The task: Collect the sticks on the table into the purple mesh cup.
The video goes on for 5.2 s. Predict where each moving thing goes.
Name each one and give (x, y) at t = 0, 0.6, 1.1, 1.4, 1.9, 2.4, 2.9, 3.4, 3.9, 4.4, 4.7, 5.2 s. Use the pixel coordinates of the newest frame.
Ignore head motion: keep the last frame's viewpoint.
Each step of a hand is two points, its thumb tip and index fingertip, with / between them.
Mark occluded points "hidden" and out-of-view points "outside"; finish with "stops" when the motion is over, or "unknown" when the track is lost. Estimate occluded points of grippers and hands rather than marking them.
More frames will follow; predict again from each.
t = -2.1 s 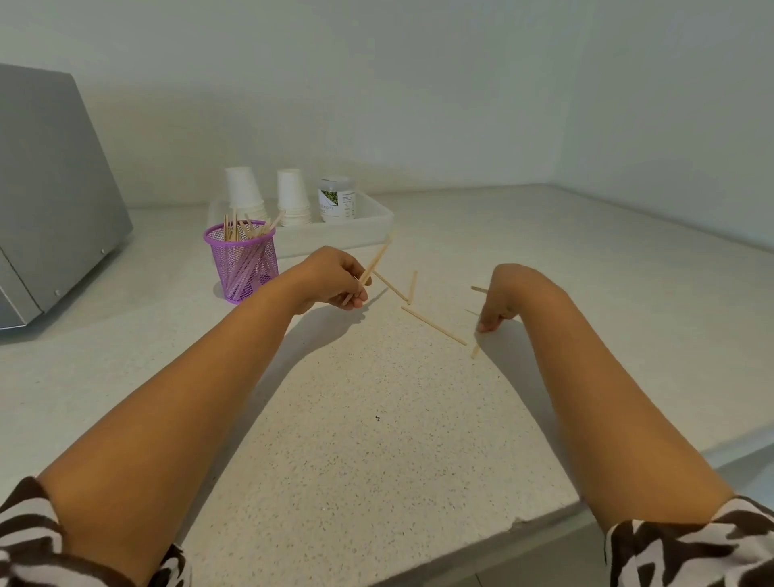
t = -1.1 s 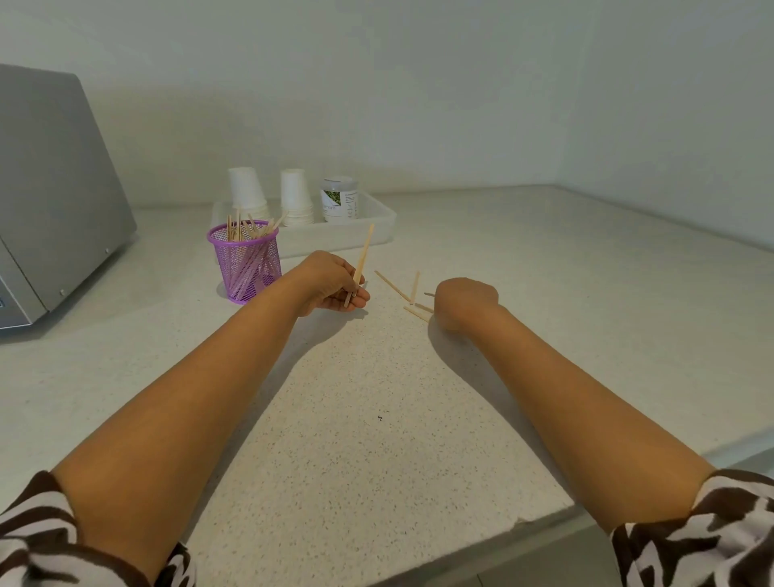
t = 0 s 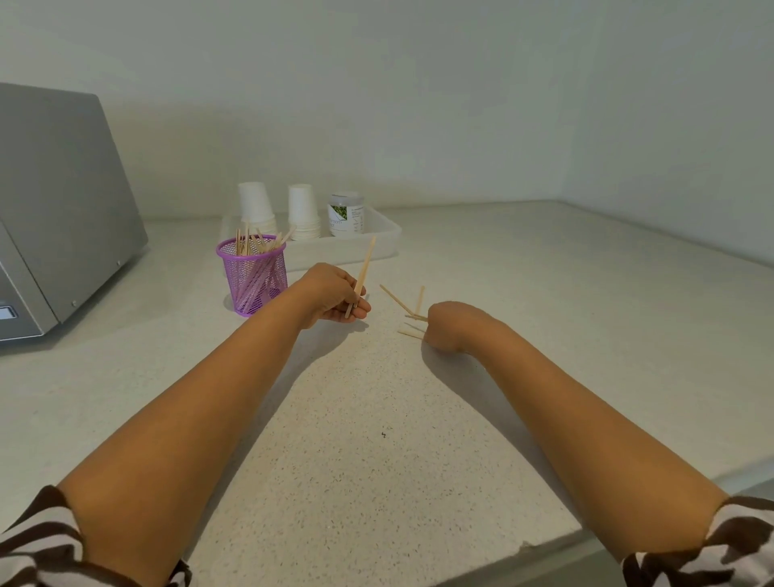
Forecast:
wooden stick: (362, 276) (361, 273) (362, 275) (356, 272) (218, 186) hidden hidden hidden hidden hidden hidden hidden
small bunch of wooden sticks: (418, 318) (410, 318) (411, 314) (421, 290) (428, 255) (275, 188) (261, 232) hidden hidden hidden hidden hidden
wooden stick: (397, 300) (397, 300) (397, 300) (397, 300) (397, 300) (397, 300) (397, 300) (397, 300) (397, 300) (375, 311) (374, 310) (375, 302)
left hand: (354, 302)/(364, 299) (351, 299)/(363, 298) (351, 301)/(362, 299) (347, 293)/(358, 290) (231, 208)/(224, 202) (241, 244)/(237, 251) (205, 226)/(208, 220) (233, 220)/(244, 213) (329, 209)/(335, 198) (359, 243)/(362, 232) (350, 239)/(352, 231) (346, 235)/(350, 229)
right hand: (437, 333)/(441, 342) (435, 332)/(436, 345) (431, 326)/(428, 331) (437, 308)/(429, 315) (435, 241)/(409, 247) (262, 186)/(261, 188) (252, 216)/(269, 216) (398, 249)/(403, 255) (405, 289)/(418, 293) (395, 298)/(390, 300) (398, 301)/(394, 303) (395, 308)/(395, 313)

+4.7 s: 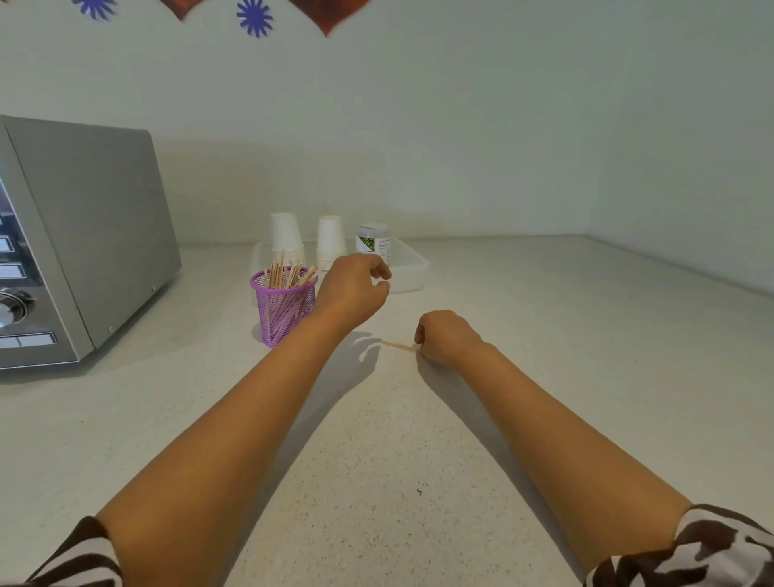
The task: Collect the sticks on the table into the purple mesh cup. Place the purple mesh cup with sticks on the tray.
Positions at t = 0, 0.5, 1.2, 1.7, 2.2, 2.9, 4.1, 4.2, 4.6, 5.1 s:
purple mesh cup: (284, 307) (284, 307) (284, 307) (284, 307) (300, 313) (349, 293) (332, 313) (329, 313) (347, 299) (337, 304)
wooden stick: (402, 346) (403, 338) (285, 239) hidden hidden hidden hidden hidden hidden hidden
left hand: (385, 276)/(386, 268) (381, 272)/(384, 267) (246, 258)/(244, 251) (254, 258)/(251, 258) (261, 239)/(286, 281) (250, 232)/(276, 271) (339, 303)/(331, 290) (338, 304)/(329, 289) (290, 232)/(280, 261) (300, 236)/(293, 264)
right hand: (428, 340)/(423, 341) (425, 347)/(425, 351) (281, 222)/(285, 230) (297, 242)/(308, 241) (273, 332)/(320, 288) (315, 294)/(360, 261) (304, 318)/(346, 278) (308, 325)/(339, 281) (326, 299)/(350, 270) (320, 311)/(330, 273)

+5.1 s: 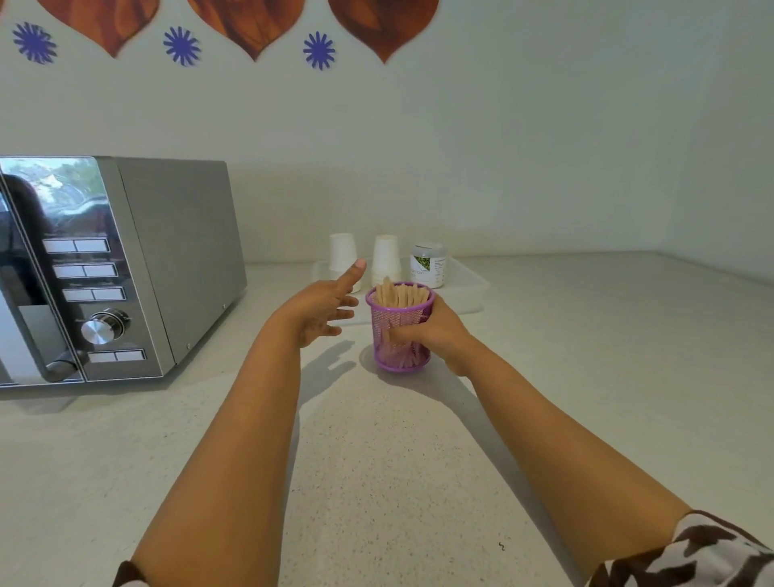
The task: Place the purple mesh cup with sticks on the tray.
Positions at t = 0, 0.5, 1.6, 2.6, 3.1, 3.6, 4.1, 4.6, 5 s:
purple mesh cup: (400, 328) (394, 333) (400, 324) (385, 318) (379, 321) (391, 323) (390, 296) (358, 249) (352, 262)
left hand: (367, 260)/(356, 286) (372, 247)/(380, 258) (378, 268)/(354, 272) (408, 312)/(394, 288) (392, 314)/(383, 284) (328, 314)/(304, 307) (333, 345)/(298, 331) (338, 340)/(304, 323) (341, 338)/(308, 321)
right hand: (383, 335)/(393, 296) (381, 344)/(385, 298) (382, 333)/(419, 292) (362, 344)/(405, 287) (357, 347)/(388, 299) (368, 342)/(406, 304) (365, 314)/(404, 281) (335, 264)/(376, 237) (335, 277)/(370, 251)

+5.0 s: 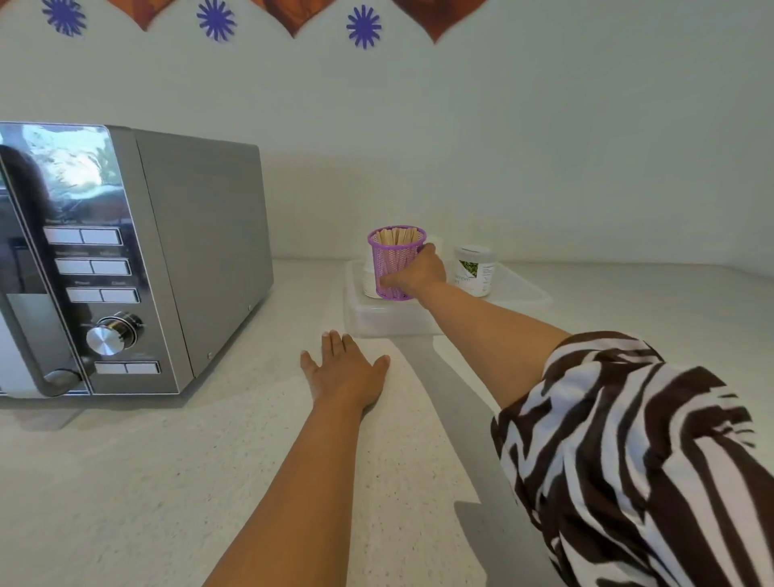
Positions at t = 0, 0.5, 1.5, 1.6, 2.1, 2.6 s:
purple mesh cup: (395, 264) (385, 284) (389, 292) stops
right hand: (376, 280)/(415, 252) (367, 294)/(402, 271) (369, 303)/(390, 290) (373, 303)/(396, 287) (376, 282)/(401, 268) (388, 279)/(423, 247)

